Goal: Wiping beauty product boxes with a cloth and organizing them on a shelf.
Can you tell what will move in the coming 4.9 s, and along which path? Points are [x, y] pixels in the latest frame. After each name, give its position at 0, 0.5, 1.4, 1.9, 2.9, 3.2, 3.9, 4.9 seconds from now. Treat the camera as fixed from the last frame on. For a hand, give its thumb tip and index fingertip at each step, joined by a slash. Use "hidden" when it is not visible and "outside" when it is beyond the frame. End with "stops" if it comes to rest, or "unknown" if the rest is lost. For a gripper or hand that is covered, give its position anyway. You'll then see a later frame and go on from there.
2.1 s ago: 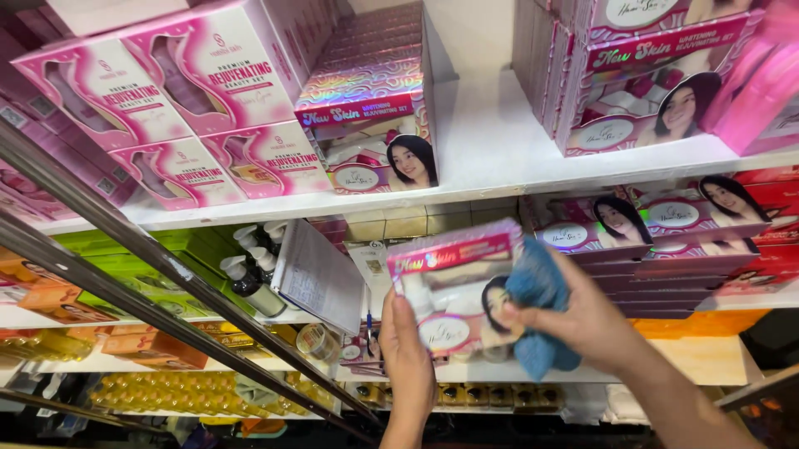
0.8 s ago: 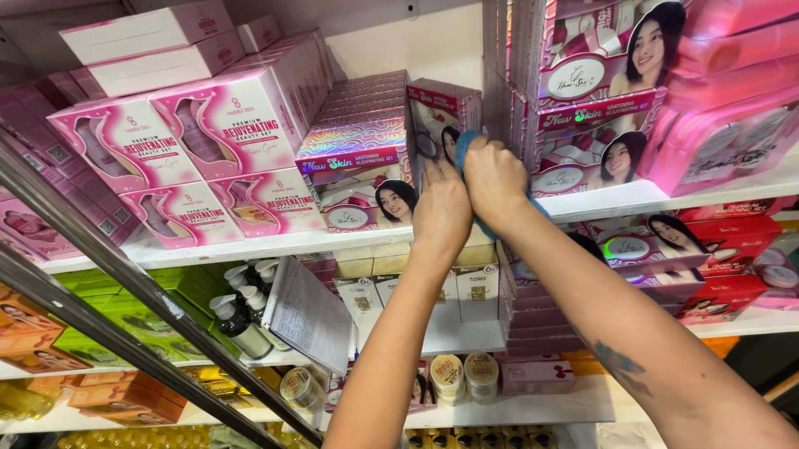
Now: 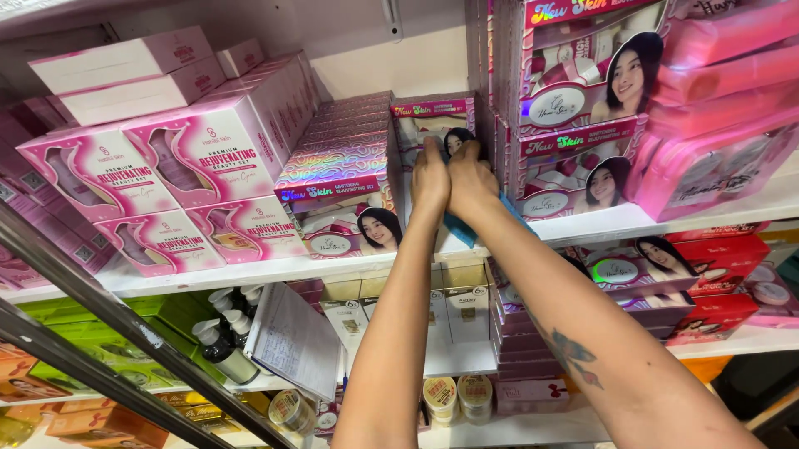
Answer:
blue cloth: [481, 222] [487, 205] [509, 234] [600, 318] [646, 378] [637, 411] outside outside
pink New Skin box: [568, 264] [568, 264] [568, 264] [568, 264] [515, 328] [457, 396] outside outside
left hand: [426, 137]/[432, 146] [418, 131]/[420, 134] [454, 173]/[448, 181] [464, 295]/[455, 269] [461, 339]/[457, 318] [407, 417]/[416, 401] outside/[434, 445] outside/[445, 444]
right hand: [444, 181]/[468, 144] [444, 170]/[441, 133] [450, 214]/[456, 178] [596, 309]/[576, 266] [688, 335]/[629, 321] [665, 338]/[579, 328] outside/[413, 413] outside/[428, 410]

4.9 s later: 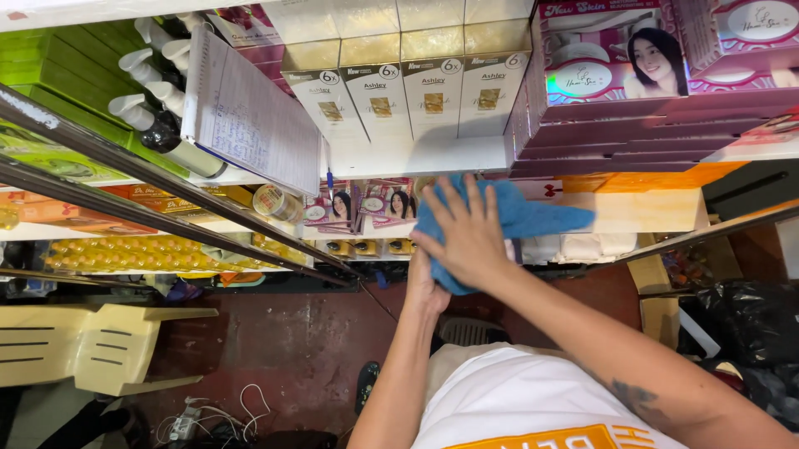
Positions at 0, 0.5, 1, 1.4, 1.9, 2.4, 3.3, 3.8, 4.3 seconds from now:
blue cloth: [487, 224] [472, 242] [457, 239] [474, 241] [474, 247] [463, 234] [685, 145] outside outside
pink New Skin box: [428, 234] [428, 222] [443, 198] [444, 202] [445, 209] [428, 229] hidden hidden outside
left hand: [420, 233]/[442, 221] [388, 225]/[408, 216] [420, 217]/[437, 208] [423, 233]/[464, 208] [417, 224]/[448, 206] [398, 218]/[434, 199] [583, 71]/outside outside outside
right hand: [418, 234]/[432, 187] [457, 231]/[480, 184] [459, 245]/[471, 186] [416, 234]/[423, 182] [425, 293]/[416, 240] [446, 225]/[459, 181] [628, 137]/[784, 7] outside outside

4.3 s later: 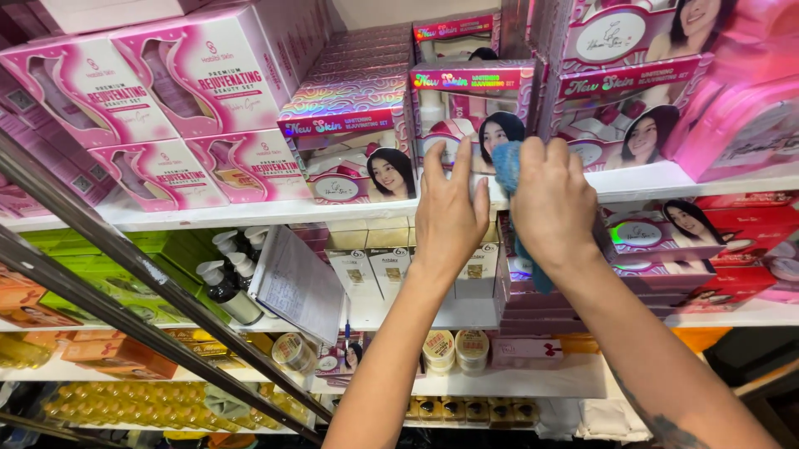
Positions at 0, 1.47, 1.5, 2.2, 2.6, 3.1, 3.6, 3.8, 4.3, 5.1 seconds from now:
blue cloth: [514, 200] [502, 229] [501, 228] [500, 201] [498, 193] [495, 193] [525, 245] [544, 279] [714, 335] [719, 365]
pink New Skin box: [472, 118] [450, 91] [449, 91] [452, 70] [452, 64] [451, 64] [439, 73] [439, 73] hidden hidden
pink New Skin box: [655, 228] [655, 228] [655, 228] [655, 228] [655, 228] [655, 228] [655, 228] [655, 228] [655, 228] [645, 256]
left hand: [481, 182]/[465, 137] [466, 98]/[442, 121] [466, 96]/[444, 121] [470, 66]/[435, 102] [465, 55]/[434, 96] [465, 69]/[447, 96] [471, 140]/[458, 121] [461, 224]/[464, 196] [604, 274]/[577, 252] [614, 264]/[566, 239]
right hand: [532, 180]/[536, 158] [457, 153]/[451, 114] [456, 152]/[451, 112] [440, 139]/[445, 94] [441, 127]/[451, 92] [447, 123]/[466, 86] [474, 177]/[469, 148] [537, 265]/[545, 223] [721, 293]/[734, 268] [719, 329]/[726, 308]

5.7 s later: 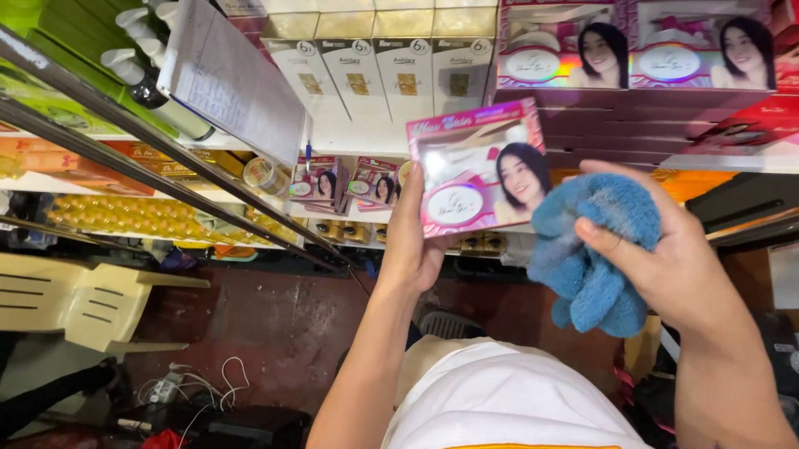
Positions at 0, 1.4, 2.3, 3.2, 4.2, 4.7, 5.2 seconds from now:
blue cloth: [597, 249] [434, 204] [459, 219] [425, 196] [521, 148] outside outside
pink New Skin box: [478, 168] hidden [414, 178] [386, 210] [418, 46] outside outside
left hand: [413, 169]/[443, 162] [374, 175]/[416, 172] [382, 185]/[397, 181] [375, 185]/[393, 183] [374, 132]/[333, 51] outside outside
right hand: [579, 230]/[586, 171] [397, 216]/[402, 174] [449, 166]/[413, 167] [392, 168]/[408, 136] [501, 139]/[569, 33] outside outside

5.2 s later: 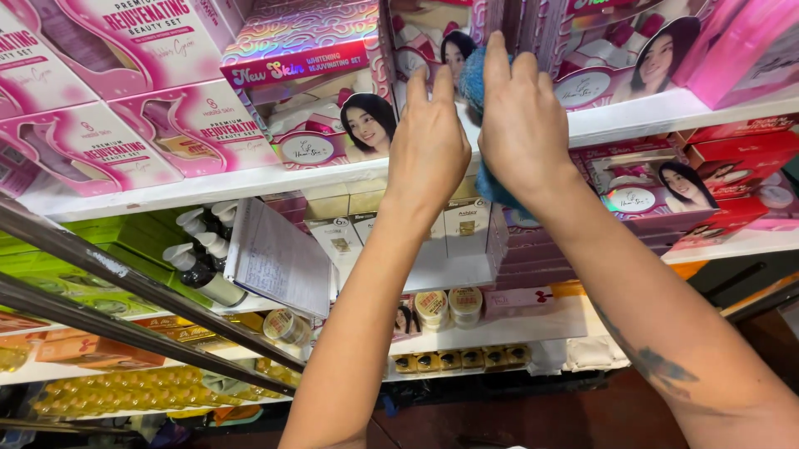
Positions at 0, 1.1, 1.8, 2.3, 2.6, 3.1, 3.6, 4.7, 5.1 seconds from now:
blue cloth: [487, 125] [498, 117] [531, 103] [511, 126] [515, 154] [725, 270] [695, 297] [708, 276] [726, 260]
pink New Skin box: [439, 44] [434, 26] [439, 4] [447, 53] stops
pink New Skin box: [649, 187] [649, 187] [649, 187] [649, 187] [649, 187] [649, 187] [649, 187] [682, 201] [674, 196]
red whitening set box: [728, 168] [728, 168] [728, 168] [728, 168] [728, 168] [728, 168] [728, 168] [728, 168] [765, 186]
left hand: [442, 119]/[439, 67] [443, 76]/[417, 42] [437, 29]/[414, 47] [436, 10]/[434, 32] [461, 17]/[460, 39] [509, 182]/[515, 164] [633, 274]/[625, 237] [655, 257]/[669, 229] [639, 252]/[659, 219]
right hand: [503, 107]/[501, 29] [472, 70]/[475, 21] [454, 49]/[470, 34] [471, 130]/[476, 92] [520, 172]/[508, 117] [773, 238]/[763, 217] [716, 259]/[729, 227] [738, 232]/[750, 231] [734, 204]/[750, 196]

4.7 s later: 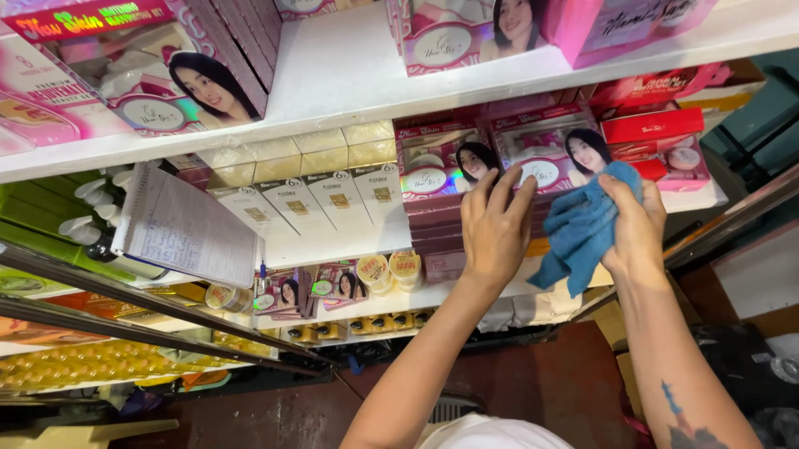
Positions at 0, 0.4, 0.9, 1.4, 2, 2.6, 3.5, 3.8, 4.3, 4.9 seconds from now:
blue cloth: [584, 224] [605, 209] [615, 197] [627, 199] [664, 191] [652, 176] [656, 193] [610, 205] [613, 198] [624, 222]
pink New Skin box: [556, 152] [547, 147] [539, 144] [535, 143] [574, 132] [574, 132] [574, 132] [574, 132] [590, 138] [615, 162]
red whitening set box: [653, 140] [659, 138] [648, 125] [646, 136] [650, 129] [642, 120] [658, 130] [692, 134] stops
left hand: [527, 207]/[534, 179] [518, 204]/[532, 171] [504, 192]/[512, 170] [504, 202]/[514, 160] [621, 159]/[632, 126] [607, 137]/[613, 116] [596, 158]/[610, 120] [555, 182]/[557, 140] [544, 191]/[538, 157] [564, 222]/[553, 205]
right hand: [608, 180]/[620, 179] [610, 155]/[627, 146] [614, 157]/[647, 124] [642, 157]/[650, 121] [669, 146]/[678, 141] [662, 125]/[680, 133] [666, 151]/[690, 133] [587, 207]/[600, 136] [605, 197]/[599, 149] [619, 214]/[621, 171]

